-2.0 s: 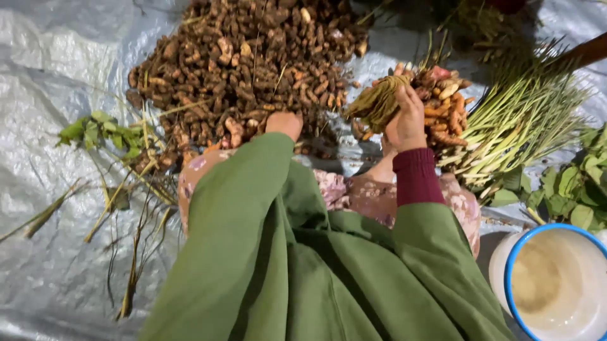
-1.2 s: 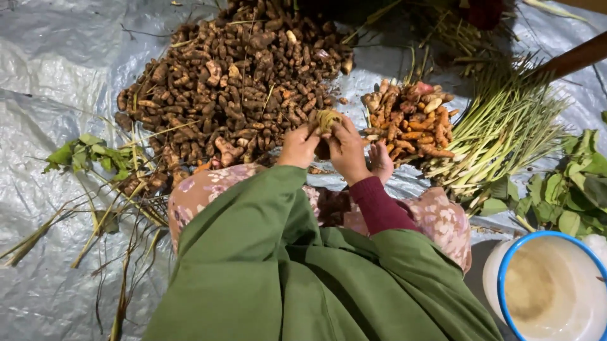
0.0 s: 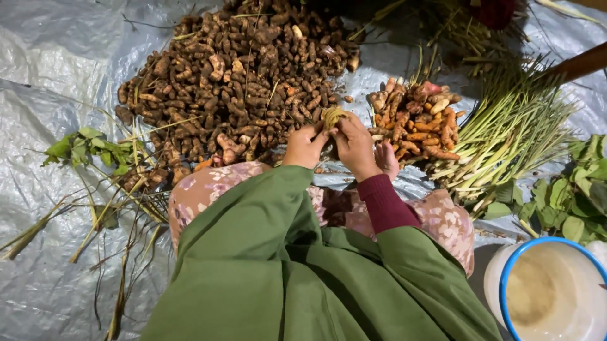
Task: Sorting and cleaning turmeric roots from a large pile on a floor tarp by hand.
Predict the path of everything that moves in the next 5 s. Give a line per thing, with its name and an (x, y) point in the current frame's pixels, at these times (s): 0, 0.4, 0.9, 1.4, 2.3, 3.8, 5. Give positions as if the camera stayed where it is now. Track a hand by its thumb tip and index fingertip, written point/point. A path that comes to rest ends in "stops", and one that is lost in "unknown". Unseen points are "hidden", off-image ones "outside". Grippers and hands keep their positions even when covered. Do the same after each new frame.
olive-yellow cloth: (332, 119) (349, 130) (332, 122) (335, 122) (352, 110) (336, 118) (338, 118)
knobby turmeric root: (319, 127) (329, 123) (311, 118) (322, 129) (339, 131) (325, 130) (330, 138)
left hand: (330, 132)/(328, 124) (337, 135)/(331, 123) (316, 115)/(313, 106) (323, 126)/(329, 125) (337, 134)/(342, 141) (328, 138)/(330, 143) (326, 131)/(335, 146)
right hand: (326, 129)/(329, 128) (362, 116)/(358, 120) (331, 133)/(323, 130) (325, 128)/(334, 127) (356, 109)/(352, 114) (330, 126)/(333, 124) (337, 121)/(338, 123)

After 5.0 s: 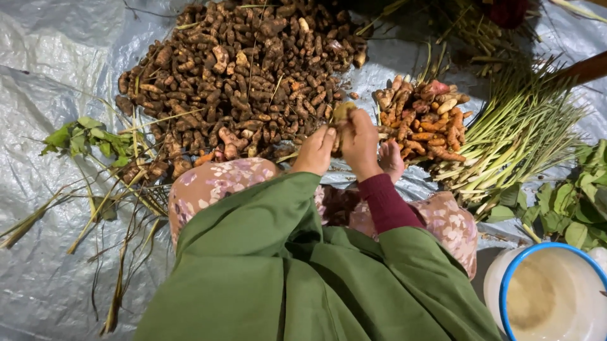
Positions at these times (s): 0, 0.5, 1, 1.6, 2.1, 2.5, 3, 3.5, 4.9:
olive-yellow cloth: (342, 116) (325, 121) (343, 115) (345, 113) (339, 119) (341, 118) (343, 116) (356, 147) (360, 108)
knobby turmeric root: (334, 135) (311, 124) (334, 134) (333, 130) (321, 121) (334, 126) (326, 122) (348, 132) (345, 129)
left hand: (329, 128)/(338, 144) (309, 116)/(317, 115) (326, 117)/(336, 123) (327, 120)/(323, 115) (335, 126)/(326, 115) (350, 138)/(344, 123) (334, 127)/(333, 119) (351, 144)/(352, 135) (338, 135)/(344, 124)
right hand: (341, 119)/(342, 120) (323, 131)/(320, 131) (349, 115)/(346, 122) (349, 112)/(345, 117) (338, 123)/(338, 118) (356, 116)/(352, 123) (336, 123)/(341, 122) (367, 124)/(362, 126) (362, 108)/(357, 109)

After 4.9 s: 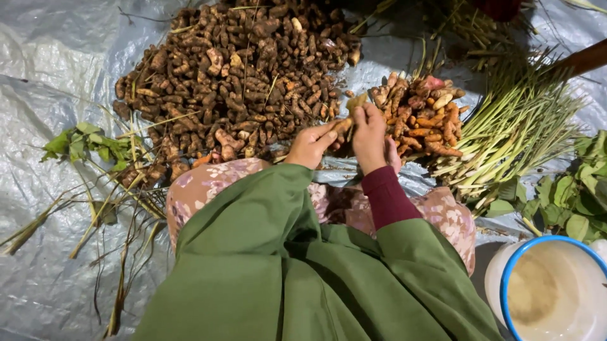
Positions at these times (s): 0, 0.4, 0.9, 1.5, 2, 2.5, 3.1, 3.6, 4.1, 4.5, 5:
olive-yellow cloth: (355, 106) (340, 113) (342, 118) (341, 114) (332, 116) (342, 114) (353, 114) (359, 105) stops
red cloth: (501, 9) (501, 9) (501, 9) (501, 9) (501, 9) (501, 9) (501, 9) (501, 9) (494, 42) (488, 67) (339, 146)
knobby turmeric root: (341, 128) (326, 126) (327, 124) (327, 131) (315, 125) (326, 133) (328, 123) (332, 152) (341, 153) (339, 138) (323, 106)
left hand: (335, 134)/(341, 123) (327, 127)/(328, 119) (333, 123)/(329, 127) (330, 130)/(329, 134) (326, 127)/(323, 122) (329, 130)/(328, 129) (330, 123)/(329, 121) (341, 156)/(337, 152) (342, 159)/(345, 149) (339, 141)/(340, 135) (337, 107)/(330, 102)
right hand: (358, 107)/(353, 107) (344, 120)/(344, 119) (337, 119)/(342, 110) (338, 118)/(336, 119) (330, 125)/(328, 121) (336, 121)/(335, 123) (339, 125)/(363, 102) (453, 53)/(453, 46) (522, 52)/(537, 31) (525, 77)/(529, 59) (404, 107)/(396, 96)

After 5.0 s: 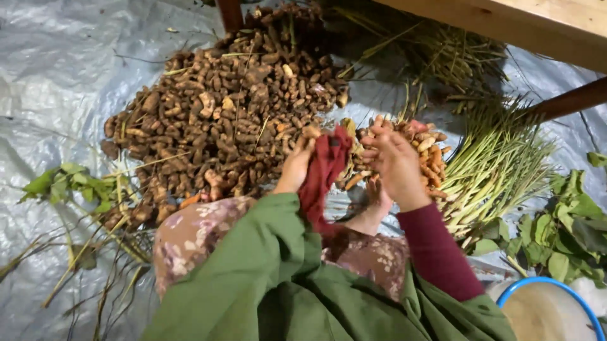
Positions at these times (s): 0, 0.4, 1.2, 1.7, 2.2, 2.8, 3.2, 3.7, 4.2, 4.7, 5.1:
red cloth: (324, 175) (336, 171) (305, 167) (323, 170) (321, 165) (325, 159) (338, 161) (329, 166) (313, 152) (321, 160) (320, 161)
knobby turmeric root: (309, 135) (287, 137) (286, 146) (281, 136) (305, 154) (304, 155) hidden hidden hidden hidden hidden
left hand: (322, 136)/(316, 131) (288, 139)/(291, 133) (293, 149)/(291, 139) (287, 141)/(286, 131) (318, 161)/(318, 159) (318, 154)/(312, 146) (321, 167)/(320, 170) (318, 162)/(311, 148) (308, 157)/(301, 143) (310, 156)/(311, 149) (316, 162)/(316, 154)
right hand: (385, 137)/(377, 128) (346, 175)/(347, 156) (331, 163)/(335, 163) (362, 152)/(352, 161) (317, 162)/(320, 155) (327, 156)/(331, 150) (368, 143)/(361, 140) (349, 142)/(352, 142) (307, 162)/(309, 154) (331, 154)/(332, 149) (329, 159)/(332, 157)

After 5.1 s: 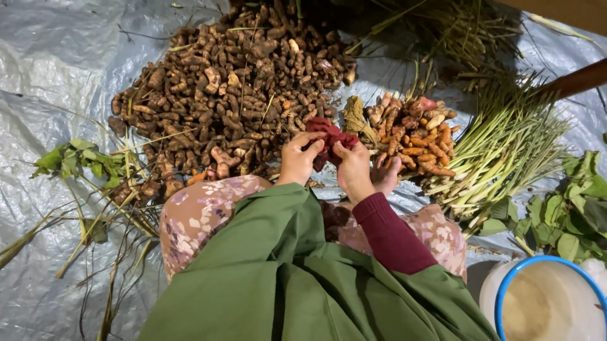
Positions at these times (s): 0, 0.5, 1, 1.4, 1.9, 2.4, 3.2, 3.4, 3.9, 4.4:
red cloth: (329, 139) (334, 129) (328, 128) (331, 133) (335, 138) (319, 147) (323, 145) (334, 141) (338, 141) (328, 138)
left hand: (325, 143)/(325, 135) (326, 142)/(322, 126) (325, 138)/(312, 131) (318, 131)/(302, 119) (323, 134)/(316, 111) (324, 142)/(320, 127) (320, 132)/(318, 126) (325, 139)/(321, 126) (335, 149)/(332, 137) (328, 140)/(331, 139)
right hand: (338, 141)/(341, 138) (335, 136)/(343, 125) (333, 139)/(332, 124) (333, 144)/(337, 134) (349, 129)/(348, 130) (323, 143)/(325, 131) (341, 136)/(340, 131) (348, 132)/(347, 123) (345, 130)/(343, 126) (329, 135)/(332, 115)

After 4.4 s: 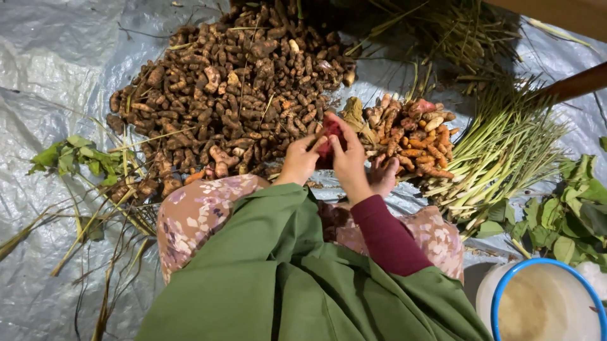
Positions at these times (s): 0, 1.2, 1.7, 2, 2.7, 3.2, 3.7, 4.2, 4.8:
red cloth: (329, 138) (325, 154) (329, 156) (322, 152) (325, 152) (323, 153) (333, 151) (329, 154) (331, 158)
knobby turmeric root: (320, 135) (323, 136) (330, 138) (317, 129) (318, 135) (317, 129) (318, 137) (322, 139) (332, 137)
left hand: (329, 140)/(332, 139) (319, 136)/(327, 128) (330, 147)/(332, 138) (316, 131)/(315, 130) (322, 139)/(322, 140) (314, 133)/(317, 137) (322, 139)/(324, 139) (323, 142)/(325, 138) (325, 145)/(331, 139)
right hand: (330, 135)/(333, 115) (339, 130)/(331, 132) (342, 129)/(343, 127) (316, 138)/(330, 125) (322, 135)/(322, 132) (338, 127)/(335, 129) (359, 120)/(344, 120) (336, 125)/(334, 129) (350, 128)/(344, 131)

